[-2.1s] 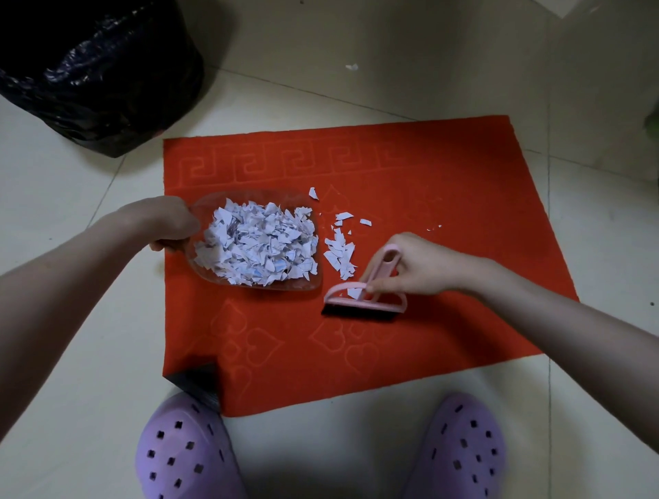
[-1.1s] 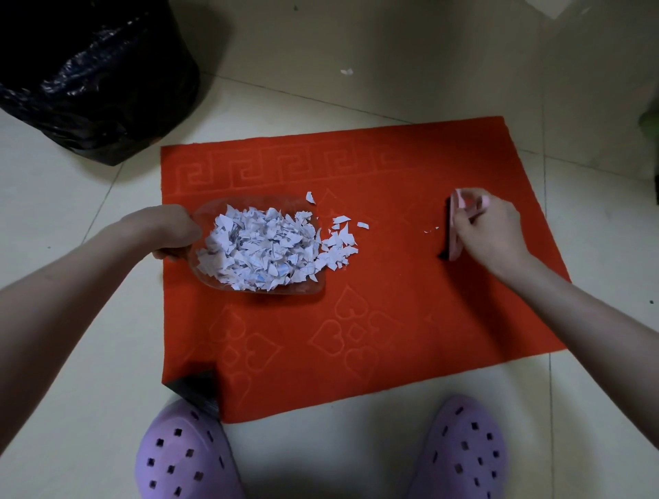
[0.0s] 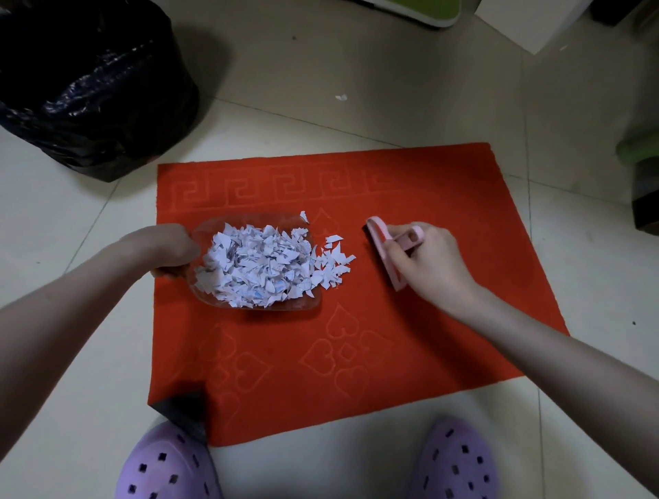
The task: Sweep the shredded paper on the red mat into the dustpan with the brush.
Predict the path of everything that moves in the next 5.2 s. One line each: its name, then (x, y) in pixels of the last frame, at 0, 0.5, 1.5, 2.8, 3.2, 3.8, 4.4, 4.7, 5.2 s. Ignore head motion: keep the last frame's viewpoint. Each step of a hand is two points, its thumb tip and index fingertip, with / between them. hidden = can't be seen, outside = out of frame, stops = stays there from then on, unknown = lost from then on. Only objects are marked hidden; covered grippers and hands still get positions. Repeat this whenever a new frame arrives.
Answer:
small pink hand brush: (388, 250) (383, 229) (456, 201) (437, 257) (444, 260) (438, 256) (431, 248) (430, 250) (288, 226)
right hand: (390, 234)/(382, 236) (380, 226)/(385, 238) (455, 197)/(458, 208) (436, 259)/(438, 262) (444, 265)/(441, 248) (440, 263)/(438, 243) (441, 263)/(441, 261) (438, 262)/(436, 261) (284, 237)/(280, 233)

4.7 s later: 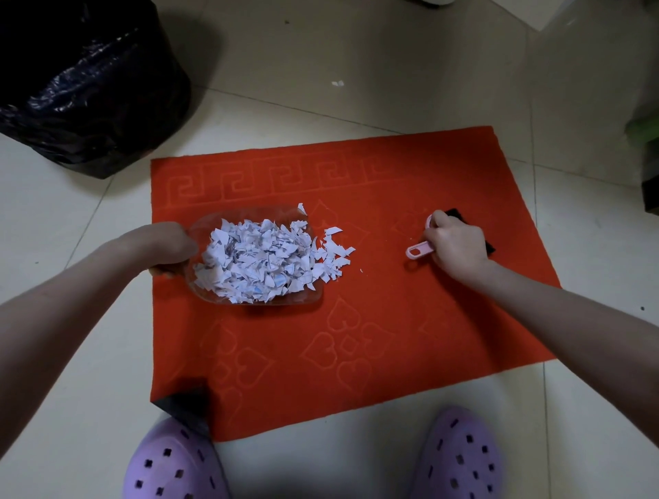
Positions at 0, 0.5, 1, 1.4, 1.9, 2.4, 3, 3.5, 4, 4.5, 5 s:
translucent pink dustpan: (253, 257) (251, 258) (250, 258) (251, 258) (251, 257) (250, 257) (243, 261) (226, 270) (230, 264) (211, 273) (207, 269)
small pink hand brush: (431, 241) (285, 221) (279, 201) (319, 236) (435, 210) (432, 211) (333, 173) (283, 201) (316, 198) (287, 215) (278, 198)
pile of shredded white paper: (259, 260) (257, 262) (257, 261) (256, 262) (257, 261) (257, 261) (249, 265) (233, 273) (236, 268) (218, 277) (215, 273)
left hand: (182, 252)/(179, 268) (182, 253)/(179, 269) (183, 252)/(180, 268) (182, 253)/(180, 269) (184, 251)/(180, 268) (182, 250)/(179, 267) (168, 260)/(166, 274) (149, 277)/(148, 291) (158, 266)/(154, 282) (128, 282)/(124, 296) (124, 280)/(119, 294)
right hand: (440, 252)/(438, 252) (281, 232)/(277, 227) (267, 203)/(257, 186) (315, 214)/(314, 206) (427, 201)/(435, 212) (431, 196)/(429, 196) (333, 175)/(328, 167) (299, 199)/(285, 199) (326, 200)/(311, 195) (300, 213)/(288, 215) (287, 199)/(275, 200)

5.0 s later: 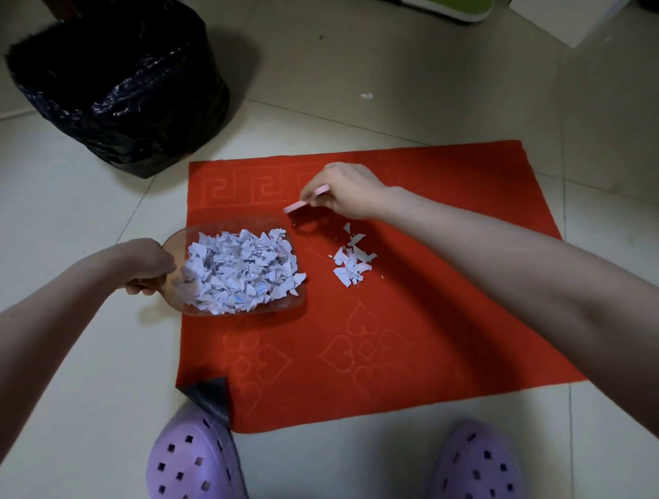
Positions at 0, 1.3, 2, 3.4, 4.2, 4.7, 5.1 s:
translucent pink dustpan: (234, 266) (245, 261) (247, 259) (242, 263) (257, 262) stops
small pink hand brush: (305, 202) (374, 194) (385, 227) (346, 221) (355, 197) (367, 182) (339, 236)
pile of shredded white paper: (241, 271) (252, 264) (254, 262) (248, 267) (263, 265) stops
left hand: (159, 272)/(154, 284) (179, 260)/(174, 275) (183, 254)/(176, 272) (171, 269)/(169, 280) (186, 268)/(187, 278) stops
right hand: (314, 203)/(302, 203) (382, 197)/(372, 191) (381, 210)/(384, 223) (343, 219)/(351, 233) (361, 194)/(363, 202) (368, 172)/(371, 175) (348, 236)/(340, 233)

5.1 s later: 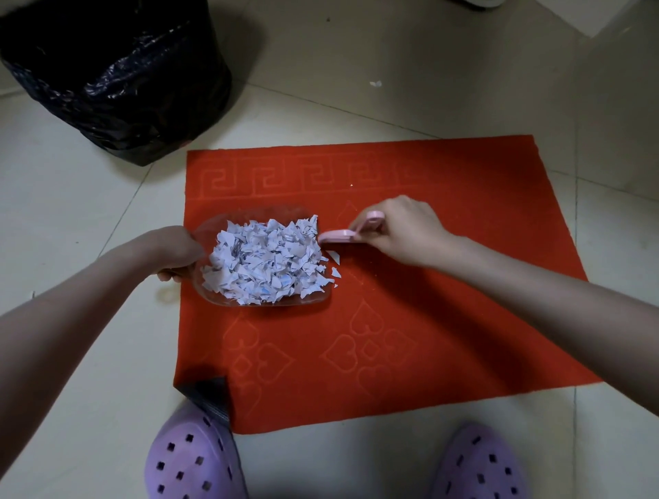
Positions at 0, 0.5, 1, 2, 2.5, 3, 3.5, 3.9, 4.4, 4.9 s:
translucent pink dustpan: (261, 257) (262, 258) (265, 255) (252, 263) (254, 261) (253, 263) (270, 238) (282, 210) (249, 210) (248, 220)
small pink hand brush: (348, 234) (363, 187) (379, 167) (351, 263) (362, 230) (319, 245) (392, 197) (374, 172) (357, 235) (350, 249)
pile of shredded white paper: (267, 260) (267, 262) (271, 259) (259, 266) (261, 265) (257, 266) (275, 240) (284, 213) (251, 213) (251, 223)
left hand: (187, 260)/(189, 273) (188, 261)/(189, 274) (192, 257)/(193, 271) (185, 260)/(181, 277) (185, 269)/(182, 279) (184, 273)/(185, 284) (215, 257)/(213, 273) (230, 237)/(231, 253) (197, 242)/(200, 255) (192, 248)/(194, 261)
right hand: (357, 234)/(349, 230) (367, 184)/(372, 191) (395, 170)/(383, 169) (347, 260)/(347, 262) (369, 217)/(366, 205) (326, 235)/(324, 239) (401, 189)/(397, 167) (382, 165)/(377, 160) (379, 232)/(355, 229) (359, 247)/(351, 250)

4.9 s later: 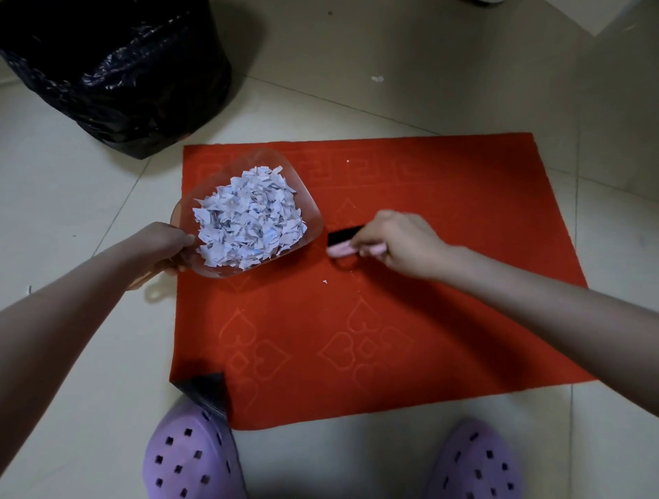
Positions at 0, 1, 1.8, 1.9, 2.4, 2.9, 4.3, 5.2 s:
translucent pink dustpan: (247, 215) (259, 204) (273, 242) (276, 246) (285, 238) stops
small pink hand brush: (350, 245) (362, 285) (435, 230) (433, 233) (394, 213) (370, 218) (387, 236) (379, 257)
pile of shredded white paper: (250, 218) (261, 207) (275, 247) (277, 251) (287, 243) stops
left hand: (190, 243)/(193, 256) (204, 233)/(209, 247) (208, 251)/(210, 260) (211, 251)/(208, 262) (219, 238)/(219, 255) stops
right hand: (360, 243)/(352, 247) (364, 280)/(354, 274) (433, 209)/(431, 206) (428, 221)/(428, 229) (401, 190)/(391, 190) (378, 199)/(369, 202) (385, 232)/(398, 251) (383, 265)/(374, 257)

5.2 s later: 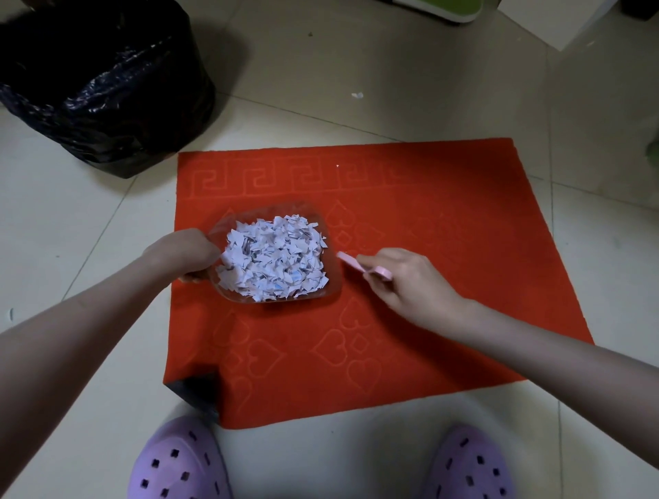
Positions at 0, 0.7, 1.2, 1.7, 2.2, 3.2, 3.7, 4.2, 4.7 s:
translucent pink dustpan: (274, 253) (274, 254) (274, 254) (275, 254) (275, 255) (265, 256) (263, 257) (269, 251) (263, 241)
small pink hand brush: (361, 265) (369, 249) (379, 250) (388, 233) (391, 240) (367, 243) (354, 251) (386, 230) (378, 230)
pile of shredded white paper: (274, 258) (274, 258) (274, 258) (275, 258) (275, 259) (265, 261) (264, 261) (270, 254) (265, 245)
left hand: (207, 256)/(205, 274) (209, 259)/(208, 276) (210, 260)/(207, 274) (209, 259)/(207, 275) (207, 259)/(207, 276) (195, 262)/(196, 279) (194, 261)/(193, 280) (208, 259)/(204, 275) (205, 252)/(201, 265)
right hand: (365, 274)/(357, 266) (381, 258)/(365, 243) (391, 259)/(375, 246) (395, 235)/(387, 229) (398, 226)/(388, 220) (375, 230)/(361, 217) (364, 240)/(350, 224) (397, 216)/(388, 204) (384, 215)/(372, 203)

